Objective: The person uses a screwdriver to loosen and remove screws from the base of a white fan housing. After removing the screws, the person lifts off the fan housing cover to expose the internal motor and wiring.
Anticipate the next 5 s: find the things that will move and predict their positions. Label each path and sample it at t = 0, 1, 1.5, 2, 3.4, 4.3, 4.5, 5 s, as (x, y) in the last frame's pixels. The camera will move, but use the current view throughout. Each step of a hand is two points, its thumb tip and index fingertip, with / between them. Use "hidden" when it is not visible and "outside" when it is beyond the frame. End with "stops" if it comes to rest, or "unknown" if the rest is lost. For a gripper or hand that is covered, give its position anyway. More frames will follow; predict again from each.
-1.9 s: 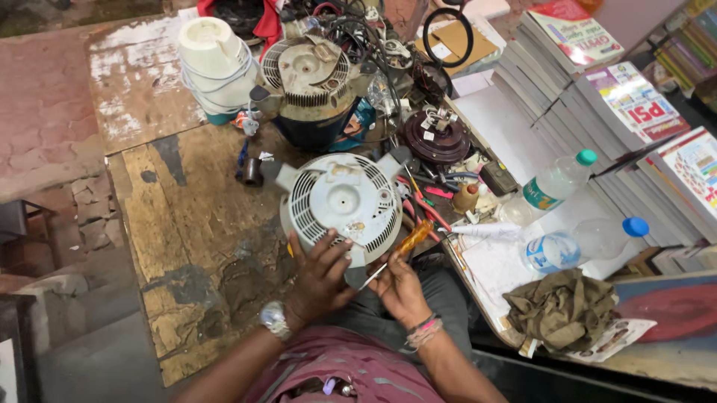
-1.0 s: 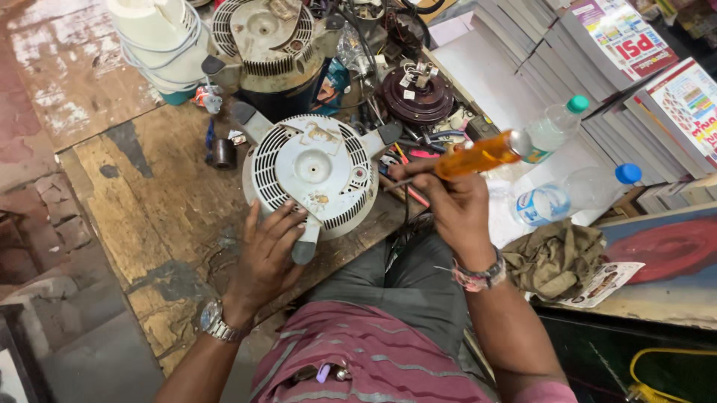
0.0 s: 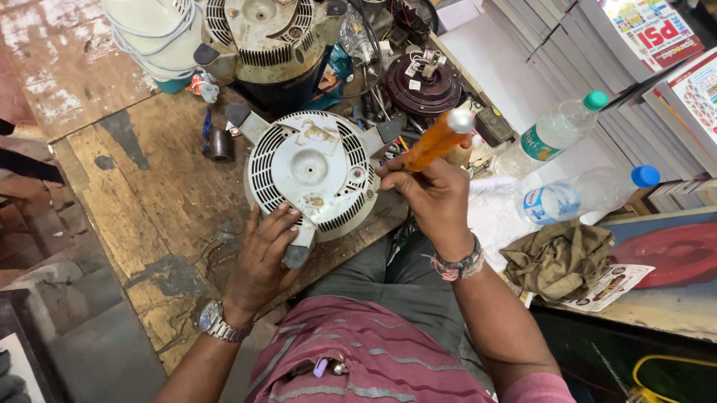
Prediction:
orange-handled screwdriver: (426, 151) (390, 145) (408, 133) (381, 143) (381, 147) (388, 135) (413, 115) (463, 107)
white vented housing cover with three feet: (310, 175) (316, 170) (315, 168) (313, 169) (310, 170) (311, 167) (312, 159) (313, 171)
left hand: (306, 259)/(296, 232) (308, 249)/(303, 221) (315, 245)/(306, 220) (310, 246)/(302, 219) (309, 246)/(297, 222) (314, 248)/(302, 217) (310, 241)/(297, 202) (309, 247)/(298, 227)
right hand: (390, 175)/(390, 164) (378, 173)/(371, 150) (377, 167)/(378, 147) (364, 169)/(366, 151) (365, 171)/(371, 156) (373, 164)/(374, 149) (389, 147)/(389, 127) (420, 124)/(421, 112)

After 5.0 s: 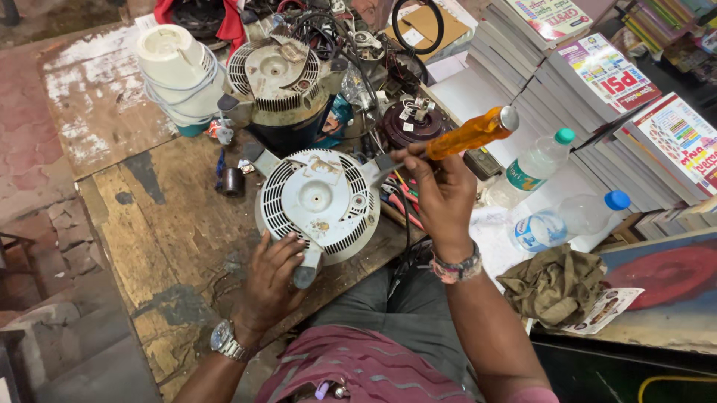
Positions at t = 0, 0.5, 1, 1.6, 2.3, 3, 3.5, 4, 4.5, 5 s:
orange-handled screwdriver: (450, 143) (407, 117) (406, 132) (418, 154) (458, 128) (407, 161) (375, 123) (370, 99) (358, 104) (372, 97)
white vented housing cover with three feet: (316, 204) (316, 212) (319, 233) (360, 256) (338, 232) (334, 224) (323, 206) stops
left hand: (312, 278)/(302, 257) (315, 288)/(302, 269) (308, 308)/(305, 299) (327, 326)/(333, 319) (305, 298)/(305, 287) (313, 295)/(302, 276) (305, 274)/(291, 249) (306, 269)/(284, 227) (310, 272)/(289, 222) (308, 270)/(289, 228)
right hand: (413, 159)/(414, 148) (384, 137)/(386, 129) (383, 156)/(389, 144) (395, 167)/(399, 163) (417, 147)/(418, 142) (382, 170)/(394, 167) (358, 146)/(367, 136) (356, 131)/(361, 122) (352, 137)/(352, 124) (357, 128)/(359, 113)

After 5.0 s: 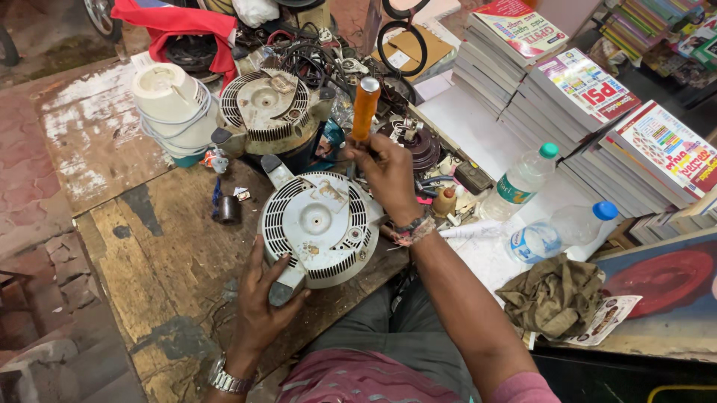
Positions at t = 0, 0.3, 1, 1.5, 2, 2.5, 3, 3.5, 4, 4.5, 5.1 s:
orange-handled screwdriver: (362, 121) (357, 122) (358, 119) (370, 122) (425, 140) (400, 199) (413, 193) (413, 188) (414, 160) (448, 193) (319, 315)
white vented housing cover with three feet: (318, 226) (317, 224) (318, 224) (318, 223) (318, 216) (319, 211) (315, 209) (311, 206) (317, 192) stops
left hand: (307, 294)/(287, 253) (306, 291)/(289, 257) (308, 291)/(290, 260) (308, 291)/(290, 260) (303, 282)/(285, 249) (298, 274)/(280, 237) (285, 270)/(266, 232) (285, 271)/(257, 233) (273, 234)/(252, 200) (269, 217)/(252, 185) (261, 218)/(246, 182)
right hand: (349, 151)/(350, 137) (341, 155)/(346, 144) (349, 155)/(347, 141) (347, 158)/(351, 142) (412, 158)/(413, 138) (383, 219)/(390, 190) (385, 215)/(390, 204) (383, 205)/(389, 190) (387, 188)/(401, 163) (435, 203)/(440, 190) (325, 316)/(311, 302)

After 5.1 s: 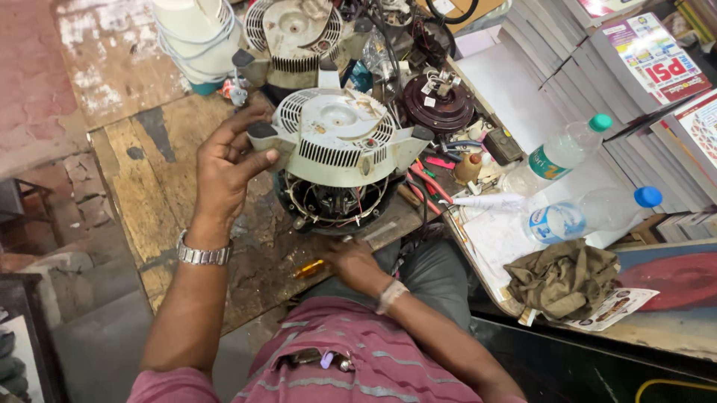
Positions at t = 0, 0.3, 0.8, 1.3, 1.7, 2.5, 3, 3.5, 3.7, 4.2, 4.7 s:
orange-handled screwdriver: (322, 263) (308, 245) stops
white vented housing cover with three feet: (334, 133) (334, 135) (335, 136) (336, 138) (336, 139) (384, 135) (426, 161) (421, 157) (429, 164) (433, 151) (389, 99)
dark housing with motor and wiring: (335, 201) (335, 201) (335, 201) (335, 201) (335, 201) (335, 201) (335, 201) (328, 175) (329, 175) (330, 174) (322, 176)
left hand: (276, 157)/(264, 117) (272, 153)/(260, 119) (286, 149)/(269, 125) (290, 150)/(273, 130) (297, 144)/(272, 119) (354, 129)/(348, 110) (440, 134)/(451, 83) (338, 120)/(338, 112) (339, 111)/(340, 109) (309, 118)/(315, 115) (262, 152)/(270, 149)
right hand: (327, 266)/(315, 250) (340, 257)/(325, 246) (390, 219)/(388, 203) (362, 204)/(358, 195) (415, 169)/(424, 168) (431, 204)/(453, 182) (418, 222)/(436, 205) (427, 225)/(440, 208) (432, 230)/(446, 213) (439, 219)/(451, 204) (415, 160)/(418, 145)

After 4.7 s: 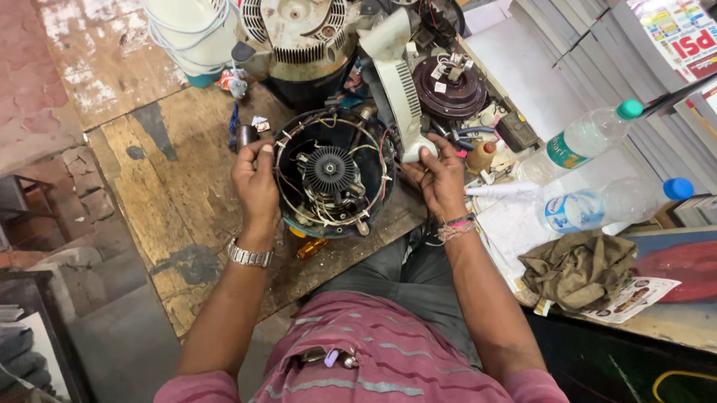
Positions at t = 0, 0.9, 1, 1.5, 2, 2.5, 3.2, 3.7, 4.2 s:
left hand: (266, 146)/(274, 143) (273, 143)/(282, 139) (275, 142)/(282, 138) (276, 133)/(279, 122) (264, 159)/(270, 139) (267, 160)/(273, 142) (299, 161)/(269, 126) (333, 181)/(313, 111) (328, 167)/(309, 109)
right hand: (424, 148)/(427, 132) (433, 147)/(443, 130) (431, 154)/(438, 139) (430, 155)/(435, 141) (392, 221)/(390, 196) (384, 220)/(392, 189) (399, 230)/(405, 210) (376, 155)/(366, 128) (389, 166)/(373, 140)

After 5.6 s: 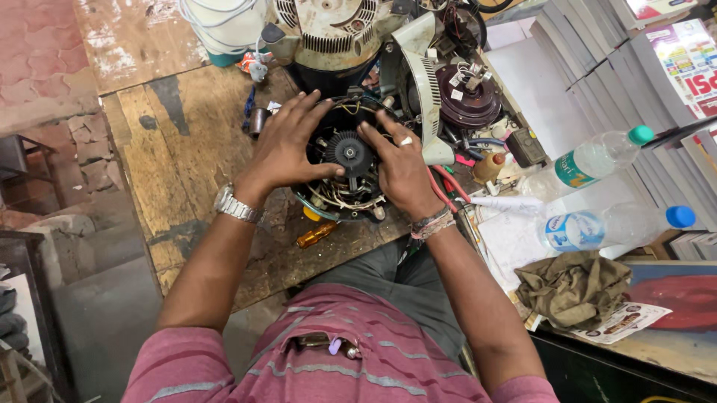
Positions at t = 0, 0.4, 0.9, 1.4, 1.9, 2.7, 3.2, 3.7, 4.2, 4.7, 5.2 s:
left hand: (337, 171)/(326, 100) (337, 166)/(321, 97) (336, 166)/(319, 97) (337, 159)/(320, 94) (338, 152)/(319, 92) (340, 165)/(321, 93) (339, 160)/(322, 96) (324, 130)/(324, 102) (343, 185)/(362, 127) (341, 184)/(386, 164) (345, 168)/(369, 169)
right hand: (390, 160)/(370, 128) (392, 157)/(371, 124) (394, 162)/(375, 129) (395, 160)/(378, 130) (394, 157)/(378, 132) (393, 155)/(374, 135) (395, 159)/(376, 137) (429, 196)/(422, 184) (402, 273)/(396, 266) stops

